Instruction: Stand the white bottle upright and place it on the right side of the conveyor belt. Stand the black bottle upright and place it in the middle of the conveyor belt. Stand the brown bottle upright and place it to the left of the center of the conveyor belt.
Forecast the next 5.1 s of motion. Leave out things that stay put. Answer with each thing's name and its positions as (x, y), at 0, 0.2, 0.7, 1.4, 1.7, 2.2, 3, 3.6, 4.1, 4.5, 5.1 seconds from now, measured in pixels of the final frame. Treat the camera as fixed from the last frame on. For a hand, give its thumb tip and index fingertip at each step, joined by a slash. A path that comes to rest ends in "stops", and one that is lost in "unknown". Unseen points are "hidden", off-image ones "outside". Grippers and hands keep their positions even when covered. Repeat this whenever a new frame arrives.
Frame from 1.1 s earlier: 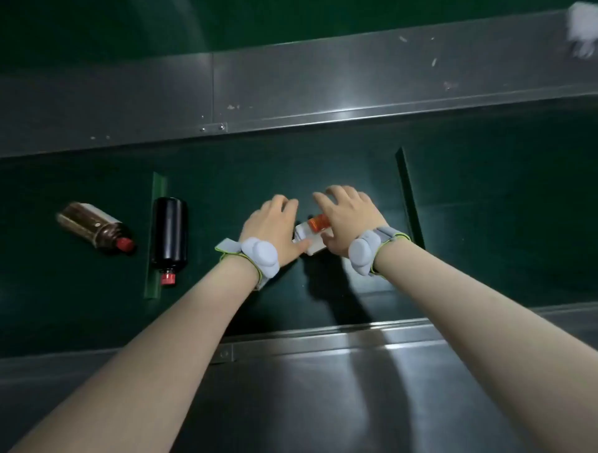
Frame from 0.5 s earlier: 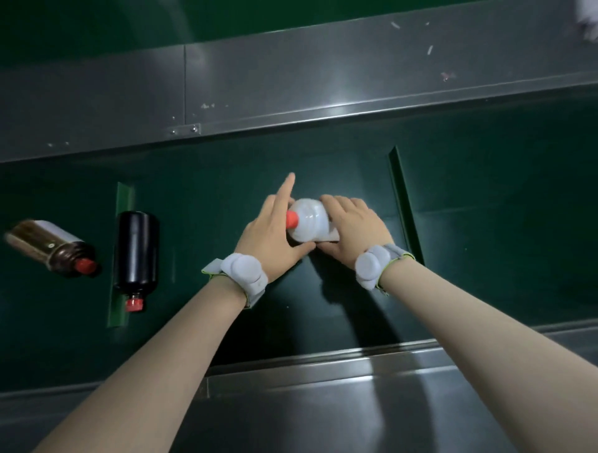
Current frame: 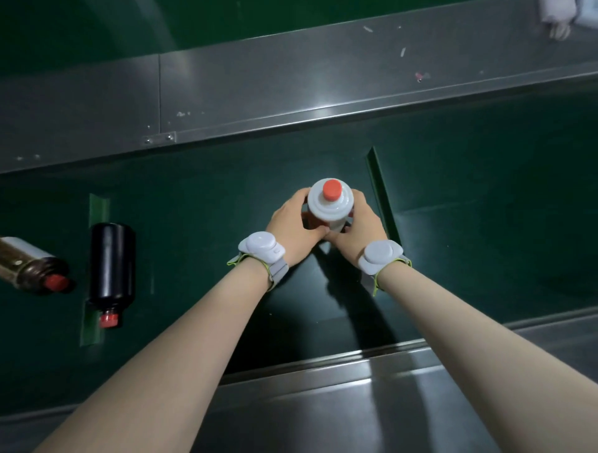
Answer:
black bottle with red cap: (112, 270) (112, 270) (112, 270) (100, 274) (139, 265) (130, 255) (125, 246) (114, 245) (110, 253) stops
brown bottle with gold label and red cap: (30, 265) (30, 265) (30, 265) (30, 265) (30, 265) (30, 265) (30, 265) (30, 265) (30, 265) (25, 265) (62, 256)
left hand: (326, 229)/(319, 191) (325, 226)/(314, 189) (236, 205)/(225, 178) (61, 291)/(78, 263) (83, 290)/(97, 257) (68, 286)/(95, 245) (96, 281)/(96, 242) (67, 277)/(67, 237) outside outside (18, 279)/(36, 246)
right hand: (322, 233)/(336, 196) (322, 231)/(345, 182) (260, 202)/(297, 133) (102, 275)/(98, 247) (131, 278)/(100, 248) (124, 276)/(118, 226) (91, 280)/(110, 236) (68, 278)/(107, 229) outside outside (22, 324)/(53, 286)

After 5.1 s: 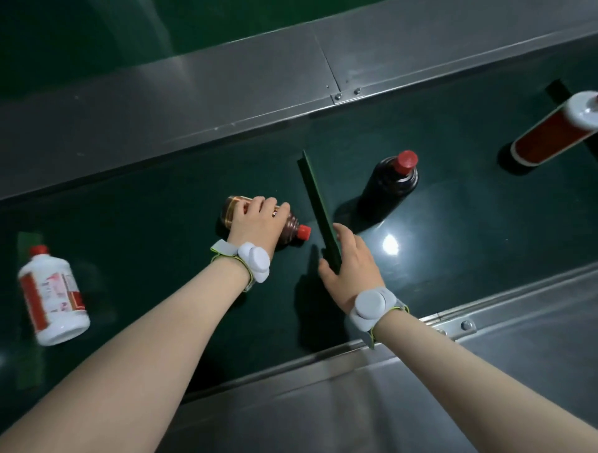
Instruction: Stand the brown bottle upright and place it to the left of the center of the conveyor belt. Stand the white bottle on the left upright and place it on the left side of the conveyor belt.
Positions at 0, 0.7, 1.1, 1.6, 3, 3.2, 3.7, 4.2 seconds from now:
brown bottle with gold label and red cap: (263, 220) (254, 222) (256, 224) (250, 228) stops
white bottle with red and white label and red cap: (53, 298) (53, 298) (53, 298) (53, 298) (31, 264) (29, 270) (46, 288) outside
left hand: (270, 233)/(283, 199) (267, 238)/(237, 210) (264, 244)/(232, 207) (185, 315)/(177, 293) (39, 292)/(15, 270) (36, 297)/(8, 270) (43, 317)/(23, 282) outside
right hand: (324, 261)/(337, 225) (263, 257)/(270, 212) (257, 254)/(271, 217) (230, 312)/(252, 276) outside/(50, 258) outside/(10, 261) (11, 324)/(37, 277) outside/(7, 296)

